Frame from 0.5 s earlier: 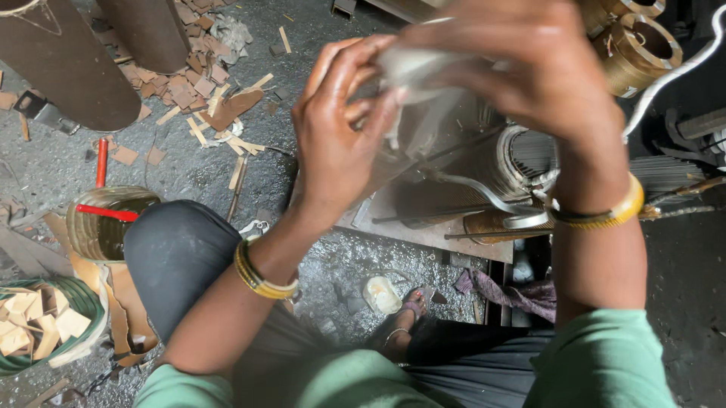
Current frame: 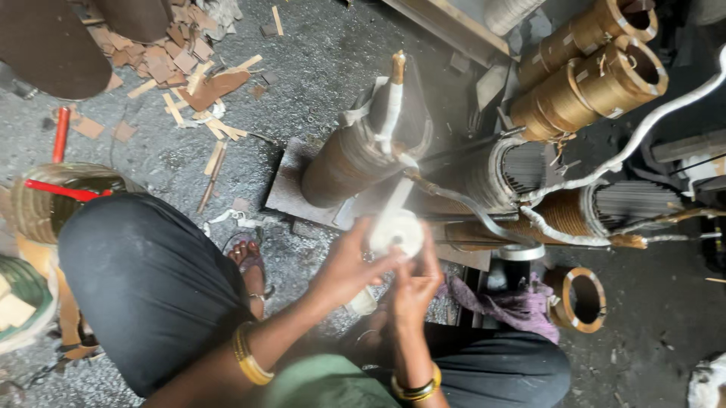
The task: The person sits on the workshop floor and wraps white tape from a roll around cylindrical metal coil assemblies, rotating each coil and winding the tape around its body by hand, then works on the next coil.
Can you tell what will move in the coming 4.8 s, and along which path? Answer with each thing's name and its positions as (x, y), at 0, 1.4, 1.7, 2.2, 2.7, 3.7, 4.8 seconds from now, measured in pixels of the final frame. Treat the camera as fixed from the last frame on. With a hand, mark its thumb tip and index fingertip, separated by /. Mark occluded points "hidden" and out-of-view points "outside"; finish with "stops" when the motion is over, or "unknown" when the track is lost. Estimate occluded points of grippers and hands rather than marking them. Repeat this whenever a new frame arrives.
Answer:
white tape roll: (397, 237) (505, 148) (407, 235) (434, 136) (393, 229) (373, 192) (478, 128)
left hand: (394, 253)/(388, 227) (403, 164)/(397, 145) (406, 245)/(392, 228) (436, 148)/(423, 102) (393, 234)/(394, 209) (385, 202)/(384, 180) (485, 127)/(459, 93)
right hand: (396, 250)/(421, 224) (483, 161)/(516, 120) (400, 254)/(433, 222) (435, 159)/(466, 97) (401, 246)/(419, 219) (459, 205)/(467, 183) (473, 143)/(510, 72)

